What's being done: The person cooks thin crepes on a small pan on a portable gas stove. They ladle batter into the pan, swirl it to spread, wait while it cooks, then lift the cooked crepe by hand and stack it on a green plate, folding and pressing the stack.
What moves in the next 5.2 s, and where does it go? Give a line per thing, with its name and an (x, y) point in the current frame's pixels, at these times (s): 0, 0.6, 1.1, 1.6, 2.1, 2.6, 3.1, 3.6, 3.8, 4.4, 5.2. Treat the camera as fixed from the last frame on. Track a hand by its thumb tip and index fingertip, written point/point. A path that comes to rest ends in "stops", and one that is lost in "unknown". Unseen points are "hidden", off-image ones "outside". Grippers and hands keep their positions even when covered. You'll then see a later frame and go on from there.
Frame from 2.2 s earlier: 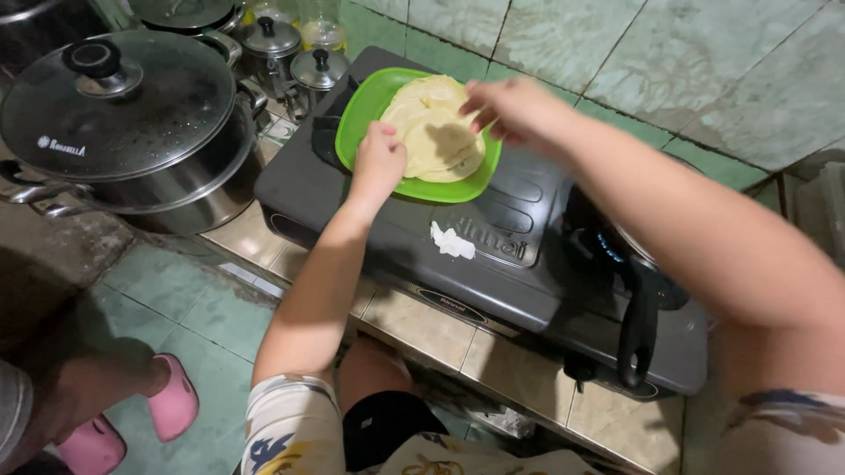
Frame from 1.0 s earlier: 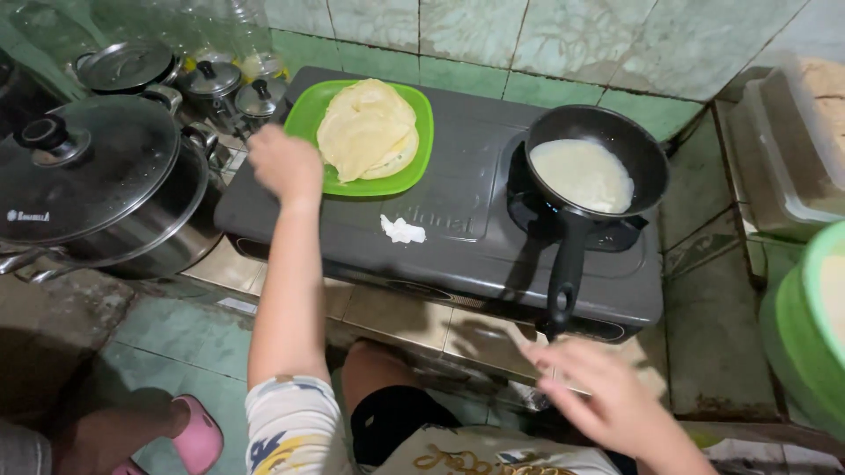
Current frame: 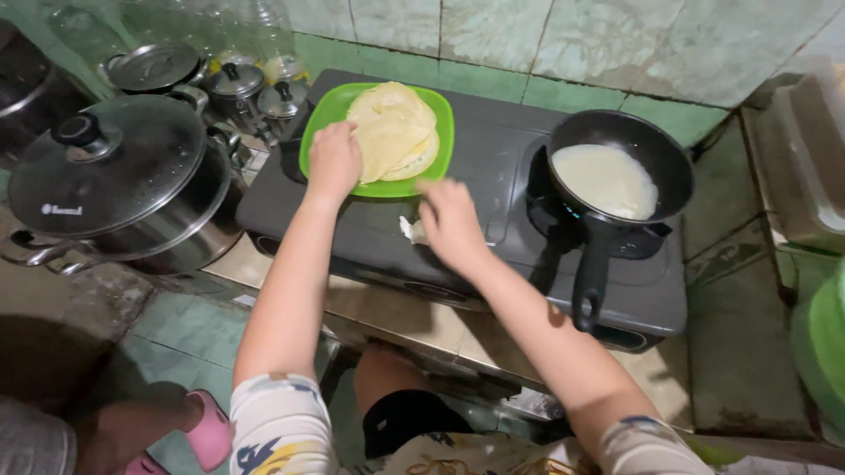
left hand: (350, 137)/(351, 124) (384, 110)/(383, 108) (372, 104)/(371, 108) (379, 103)/(376, 101) (382, 107)/(378, 107) (369, 93)/(365, 95) (369, 94)/(364, 97) (376, 102)/(371, 100) (372, 101)/(368, 101) (369, 103)/(367, 103) (376, 114)/(372, 101)
right hand: (427, 207)/(421, 186) (433, 130)/(433, 119) (425, 124)/(423, 121) (427, 136)/(425, 130) (415, 150)/(417, 144) (422, 156)/(422, 148) (426, 151)/(426, 146) (425, 140)/(428, 142) (423, 148)/(426, 144) (419, 142)/(421, 137) (395, 149)/(397, 149)

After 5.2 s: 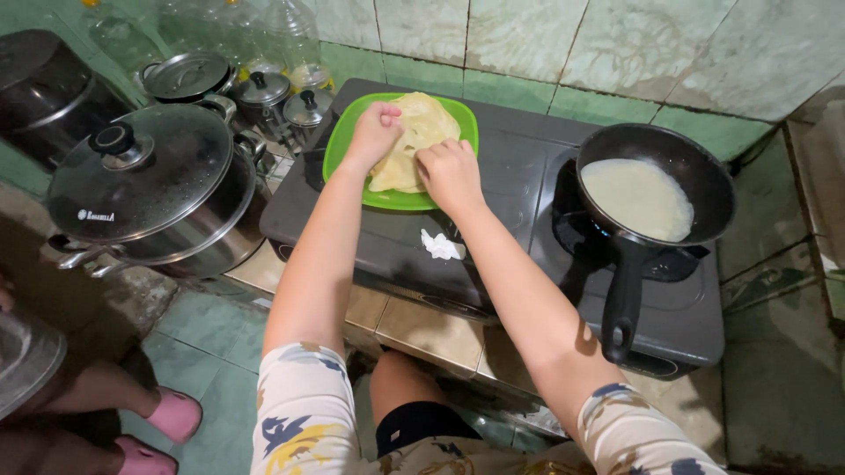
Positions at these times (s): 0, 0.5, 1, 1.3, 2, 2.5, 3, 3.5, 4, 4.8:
thin cooked crepe: (415, 139) (417, 141) (409, 140) (409, 139) (407, 140) (404, 174) (416, 144) (419, 142) (409, 160) (409, 160)
left hand: (400, 126)/(396, 113) (396, 133)/(388, 124) (373, 174)/(362, 168) (376, 172)/(369, 173) (392, 151)/(385, 149) (404, 133)/(399, 128) (382, 96)/(382, 89) (409, 157)/(410, 144) (563, 277)/(567, 271) (622, 356)/(636, 330)
right hand: (420, 163)/(422, 163) (429, 184)/(424, 173) (448, 176)/(451, 169) (453, 173)/(458, 169) (434, 160)/(414, 126) (416, 164)/(401, 129) (450, 134)/(446, 112) (426, 278)/(412, 266) (555, 404)/(537, 385) outside/(725, 452)

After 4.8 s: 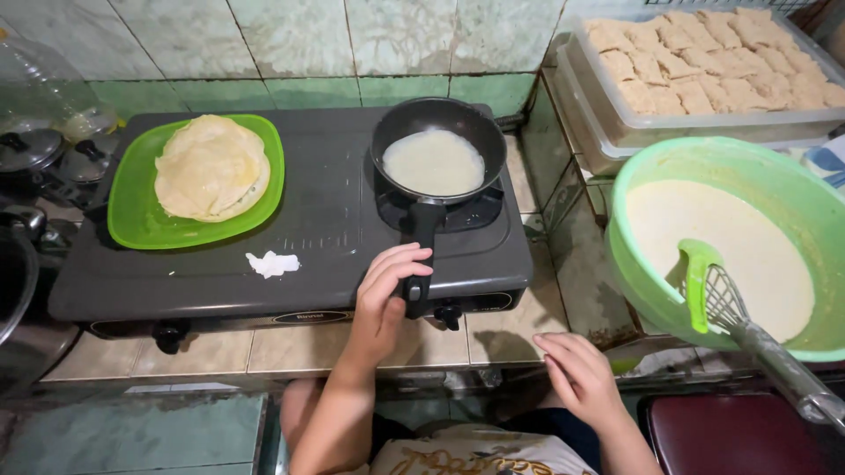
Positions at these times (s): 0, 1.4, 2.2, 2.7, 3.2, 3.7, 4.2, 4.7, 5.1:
metal whisk: (750, 336) (822, 347) outside (809, 250) outside outside (825, 308) outside (803, 267)
green plastic ladle: (697, 280) (697, 280) (676, 247) (673, 221) (673, 224) (678, 222) (677, 224) (672, 227) (666, 224)
left hand: (398, 295)/(425, 269) (633, 396)/(668, 377) (652, 295)/(691, 281) (643, 290)/(679, 280) (641, 291)/(679, 283) (640, 295)/(681, 286) (638, 296)/(678, 288) (639, 299)/(675, 289) (627, 293)/(669, 285)
right hand: (549, 359)/(540, 340) (788, 425)/(804, 335) outside (803, 281)/(803, 256) outside/(844, 329) outside (828, 330)/(810, 307) outside (802, 298)/(796, 273)

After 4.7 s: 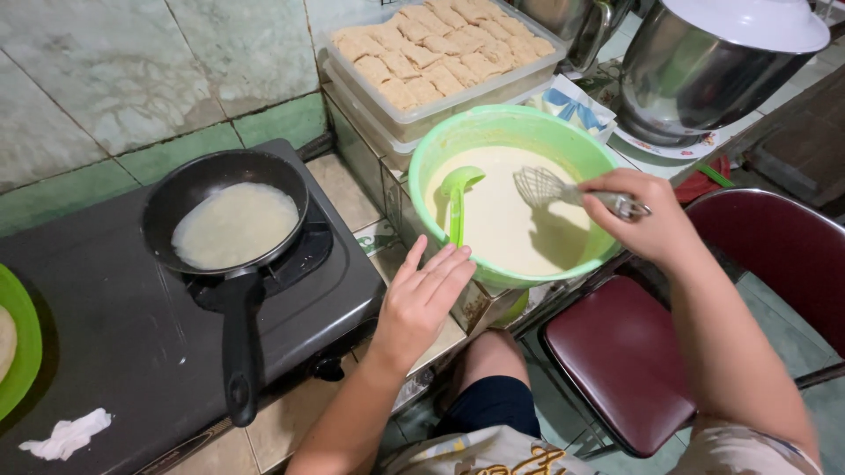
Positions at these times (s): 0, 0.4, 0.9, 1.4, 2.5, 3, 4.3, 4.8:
metal whisk: (574, 195) (538, 206) (585, 224) (540, 193) (523, 196) (582, 258) (553, 236) (588, 224)
green plastic ladle: (457, 203) (453, 202) (451, 206) (451, 204) (445, 205) (445, 208) (447, 209) (461, 220)
left hand: (449, 284)/(469, 263) (440, 282)/(464, 260) (448, 280)/(465, 261) (450, 280)/(465, 261) (444, 279)/(460, 262) (448, 281)/(461, 262) (453, 286)/(465, 265) (464, 292)/(480, 267)
right hand: (588, 204)/(582, 189) (561, 221)/(551, 203) (599, 232)/(593, 218) (558, 206)/(548, 190) (544, 212)/(532, 194) (621, 267)/(600, 252) (586, 213)/(573, 215) (603, 220)/(602, 213)

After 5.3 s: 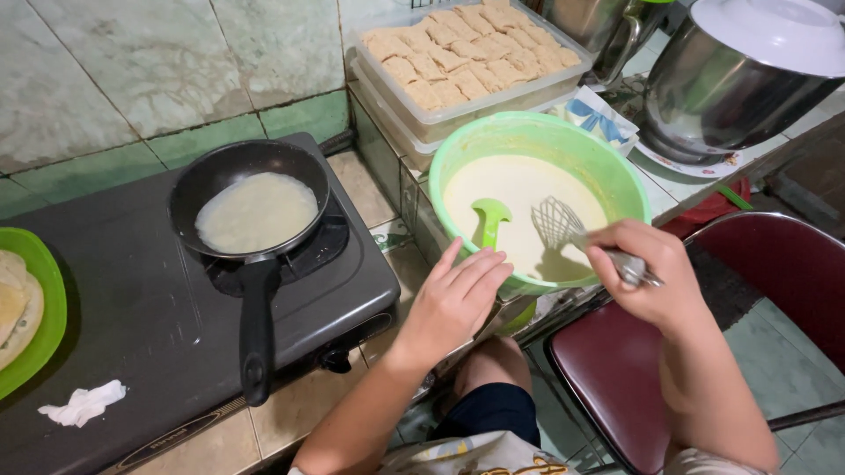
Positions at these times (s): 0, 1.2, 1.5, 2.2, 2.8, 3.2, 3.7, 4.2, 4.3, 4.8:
metal whisk: (588, 243) (610, 283) (602, 285) (598, 288) (586, 290) stops
green plastic ladle: (491, 224) (528, 262) stops
left hand: (491, 289)/(508, 264) (548, 335)/(564, 320) (552, 334)/(567, 318) (553, 331)/(566, 310) (550, 328)/(563, 309) (545, 328)/(560, 309) (543, 327)/(556, 308) (525, 320)/(536, 299) (512, 319)/(521, 300) (446, 366)/(456, 352)
right hand: (592, 253)/(594, 243) (624, 291)/(629, 281) (605, 299)/(611, 283) (592, 306)/(601, 274) (585, 319)/(583, 278) (584, 319)/(580, 276) (590, 319)/(593, 265) (621, 314)/(634, 279) (623, 319)/(641, 299) (596, 337)/(606, 339)

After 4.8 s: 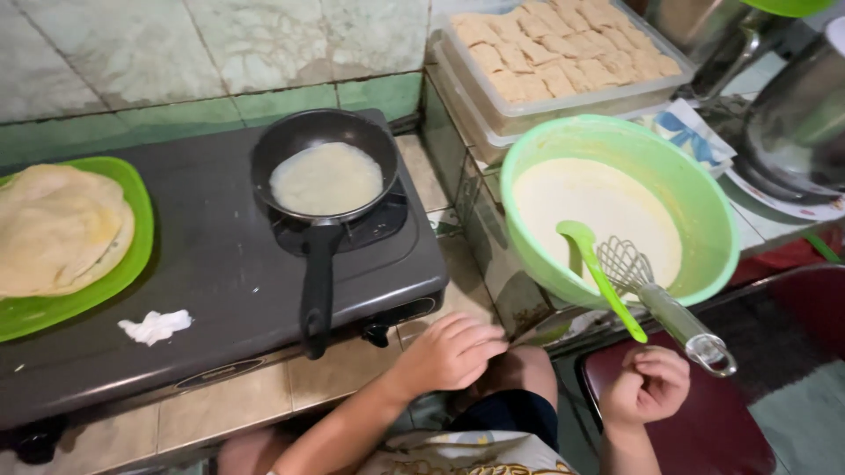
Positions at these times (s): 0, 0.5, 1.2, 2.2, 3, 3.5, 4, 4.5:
metal whisk: (657, 301) (657, 301) (657, 301) (601, 247) (625, 247) (650, 288) (626, 295) (614, 288)
green plastic ladle: (597, 274) (597, 274) (597, 274) (571, 242) (572, 225) (570, 231) (568, 253) (559, 247)
left hand: (485, 356)/(498, 344) (435, 382)/(430, 385) (427, 380)/(422, 382) (556, 331)/(579, 306) (600, 279)/(606, 243) (591, 281)/(584, 266) (585, 311)/(596, 289) (588, 313)/(597, 296)
right hand: (643, 360)/(655, 364) (611, 344)/(614, 355) (587, 333)/(672, 329) (591, 306)/(588, 273) (633, 293)/(651, 252) (664, 337)/(695, 313) (611, 345)/(631, 298) (600, 323)/(619, 288)

